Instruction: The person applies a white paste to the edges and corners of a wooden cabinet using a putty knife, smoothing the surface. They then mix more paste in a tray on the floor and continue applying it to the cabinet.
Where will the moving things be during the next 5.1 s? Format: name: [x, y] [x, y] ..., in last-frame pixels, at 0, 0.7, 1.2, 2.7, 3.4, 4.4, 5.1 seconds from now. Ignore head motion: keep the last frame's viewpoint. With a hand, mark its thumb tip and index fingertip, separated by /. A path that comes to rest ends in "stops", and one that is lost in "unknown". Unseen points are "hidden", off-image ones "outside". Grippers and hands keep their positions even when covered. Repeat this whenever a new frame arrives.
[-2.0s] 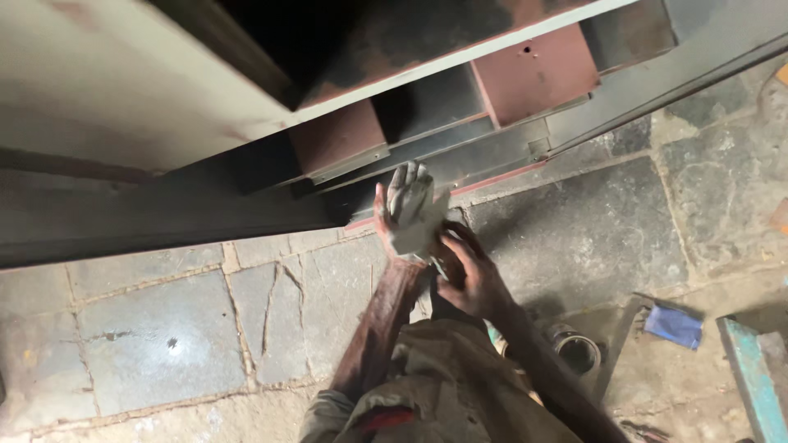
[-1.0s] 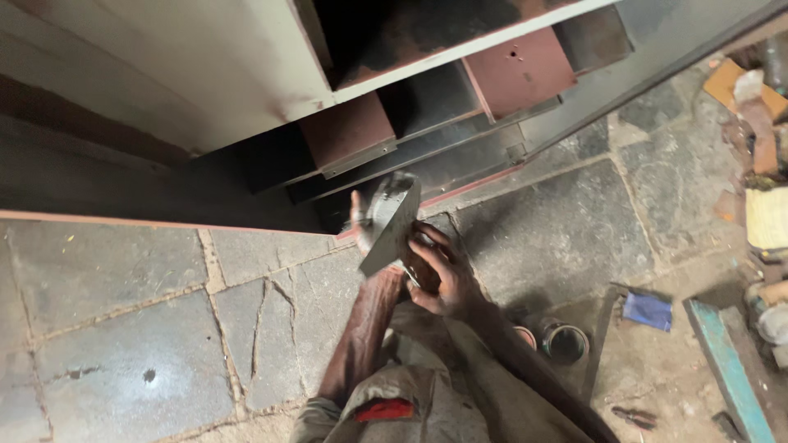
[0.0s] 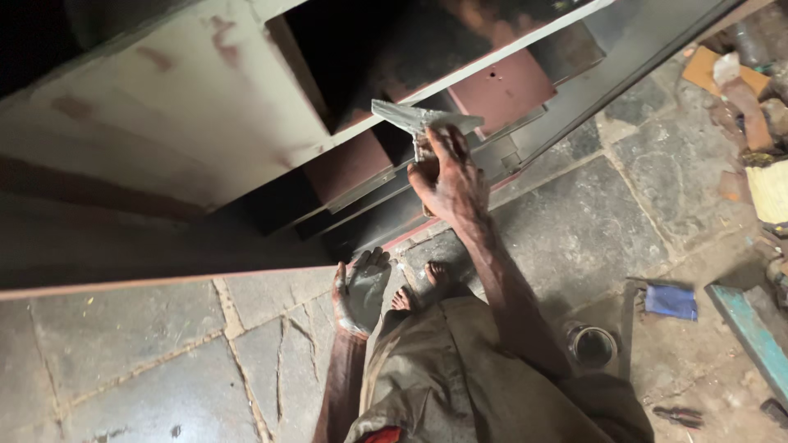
wide-bladed putty knife: [426, 130] [575, 101] [479, 267] [452, 133] [589, 102] [617, 122] [626, 77]
left hand: [338, 265]/[370, 250] [349, 259]/[381, 241] [361, 230]/[430, 225] [320, 290]/[352, 275] [444, 181]/[463, 167] [571, 37]/outside [567, 70]/[614, 36]
right hand: [414, 172]/[437, 127] [576, 130]/[583, 108] [513, 267]/[481, 258] [446, 160]/[451, 132] [604, 121]/[591, 108] [654, 131]/[616, 138] [649, 123]/[648, 75]

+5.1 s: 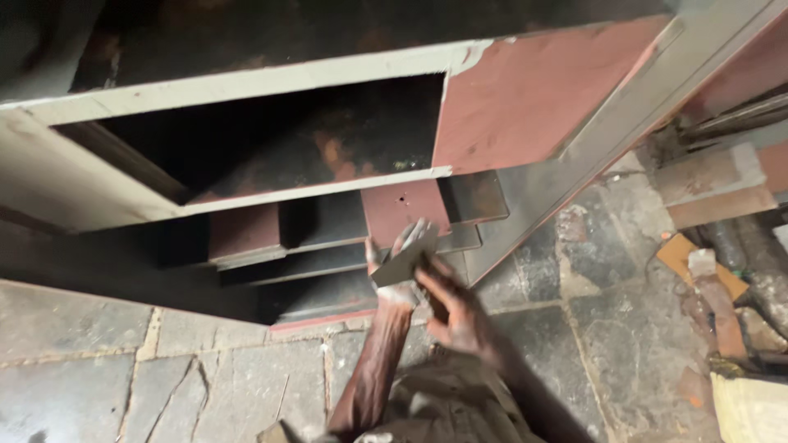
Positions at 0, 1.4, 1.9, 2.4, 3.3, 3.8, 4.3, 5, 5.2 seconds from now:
wide-bladed putty knife: [409, 265] [457, 289] [494, 76] [469, 44] [461, 147] [458, 185] [444, 228] [443, 264] [467, 284]
left hand: [368, 239]/[420, 223] [381, 210]/[411, 213] [366, 286]/[389, 282] [359, 309]/[382, 303] [358, 335]/[381, 329] [352, 339]/[377, 326] [381, 245]/[407, 238] [314, 272]/[351, 244] [342, 280]/[388, 256]
right hand: [430, 316]/[422, 269] [472, 298]/[448, 293] [475, 140]/[503, 82] [462, 117]/[474, 60] [434, 187]/[455, 151] [431, 214]/[454, 189] [442, 268]/[452, 226] [475, 281]/[439, 278] [497, 293]/[462, 299]

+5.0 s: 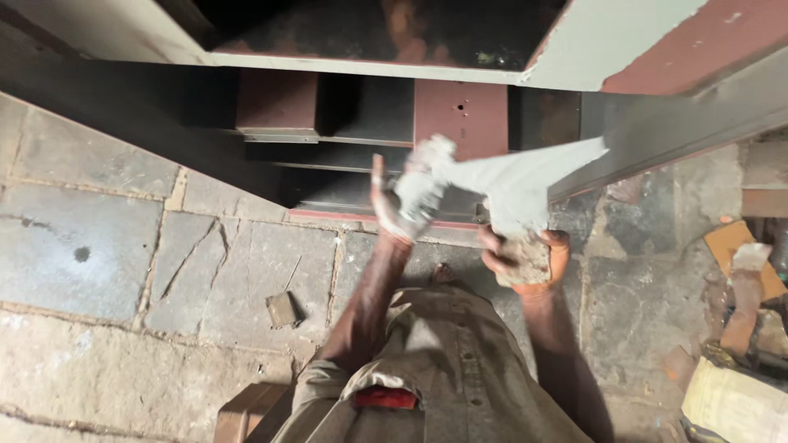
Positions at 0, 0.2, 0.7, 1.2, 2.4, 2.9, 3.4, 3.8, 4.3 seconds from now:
wide-bladed putty knife: [518, 199] [528, 229] [475, 249] [610, 67] [606, 20] outside outside [688, 16] [524, 196]
left hand: [374, 148]/[434, 136] [398, 169]/[458, 162] [450, 144]/[492, 153] [410, 181]/[434, 183] [410, 187]/[435, 190] [410, 186]/[434, 191] [410, 184]/[436, 187] [417, 165]/[440, 158] [441, 128]/[492, 127]
right hand: [546, 233]/[505, 211] [557, 252]/[516, 243] [492, 273]/[475, 247] [620, 123]/[605, 89] [623, 94]/[610, 58] [660, 59]/[643, 13] [665, 59]/[647, 17] [682, 97]/[684, 42] [500, 247]/[506, 206]

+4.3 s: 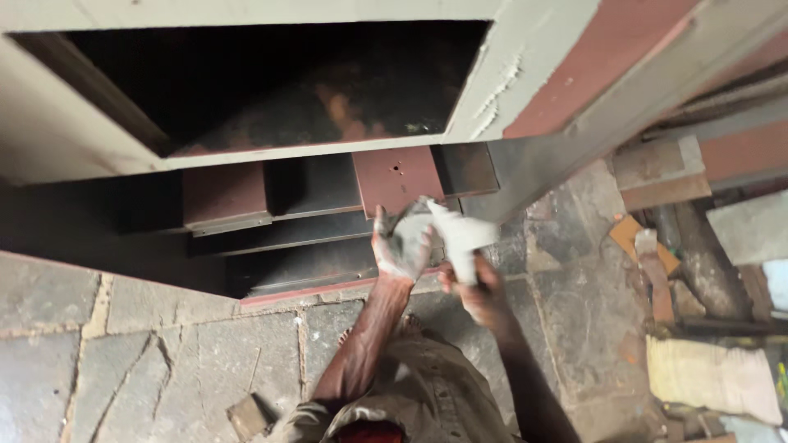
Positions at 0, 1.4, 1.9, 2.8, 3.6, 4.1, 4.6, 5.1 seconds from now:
wide-bladed putty knife: [462, 242] [592, 155] [604, 153] [693, 78] [438, 232] [441, 272] [546, 186] [580, 124]
left hand: [376, 203]/[418, 192] [330, 236]/[351, 230] [331, 239]/[349, 235] [332, 235]/[346, 230] [422, 148]/[459, 146] [436, 181]/[447, 191] [332, 221]/[349, 218] [298, 242]/[309, 240]
right hand: [457, 292]/[450, 255] [549, 212]/[596, 173] [620, 170]/[603, 142] [684, 73]/[701, 70] [435, 277]/[453, 240] [471, 281]/[439, 281] [545, 214]/[548, 183] [568, 133]/[591, 122]

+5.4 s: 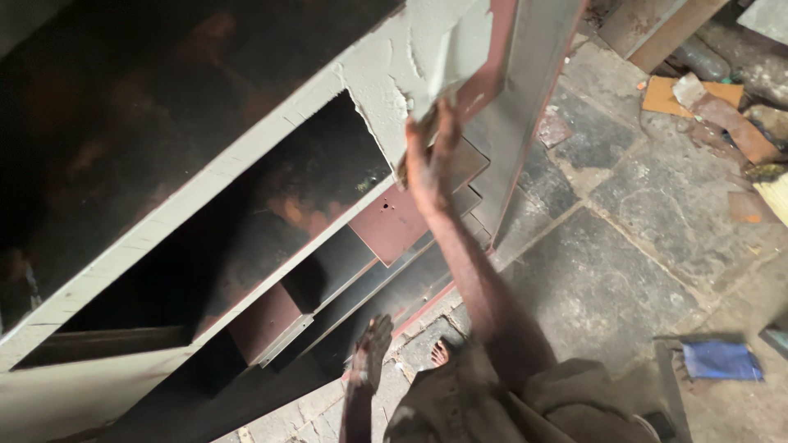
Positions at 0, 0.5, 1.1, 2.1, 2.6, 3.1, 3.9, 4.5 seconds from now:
wide-bladed putty knife: [436, 92] [466, 118] [434, 117] [358, 87] [408, 132] [433, 156] [420, 268] [471, 210]
left hand: [375, 323]/[388, 312] [369, 316]/[382, 303] [370, 319]/[382, 310] [397, 323]/[410, 311] [405, 334]/[416, 324] [407, 338]/[417, 328] [374, 257]/[408, 216] [382, 251]/[413, 220]
right hand: [412, 119]/[444, 95] [456, 141]/[469, 117] [406, 146]/[444, 125] [382, 148]/[355, 88] [416, 179]/[403, 137] [420, 198]/[431, 161] [457, 299]/[434, 262] [508, 225]/[470, 225]

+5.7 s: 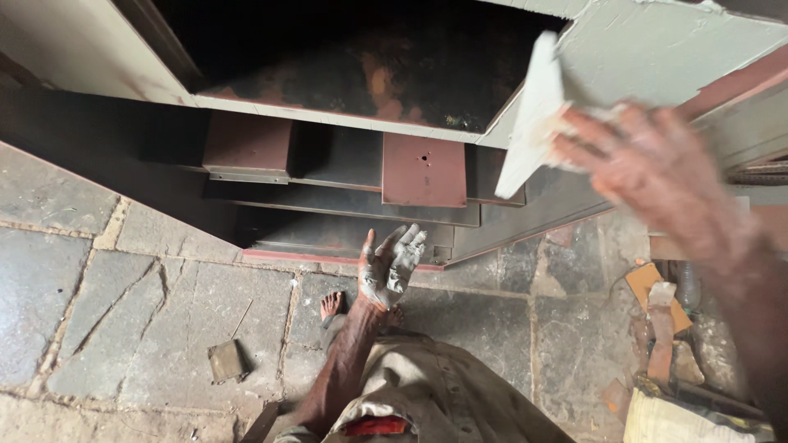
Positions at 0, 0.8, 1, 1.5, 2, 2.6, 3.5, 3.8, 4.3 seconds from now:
wide-bladed putty knife: [548, 123] [513, 255] [486, 253] [554, 230] [663, 69] [609, 136] [651, 89] [663, 71] [568, 120]
left hand: [370, 231]/[405, 225] [420, 183]/[458, 187] [463, 200]/[470, 211] [406, 234]/[428, 212] [370, 249]/[380, 244] [378, 247]/[388, 244] [376, 244]/[387, 239] [386, 246]/[392, 245] [371, 252]/[380, 247]
right hand: [605, 169]/[565, 138] [525, 278]/[516, 254] [500, 276]/[484, 251] [583, 271]/[537, 248] [584, 131]/[653, 89] [552, 168]/[620, 135] [585, 128]/[662, 86] [585, 132]/[661, 85] [517, 157]/[567, 123]

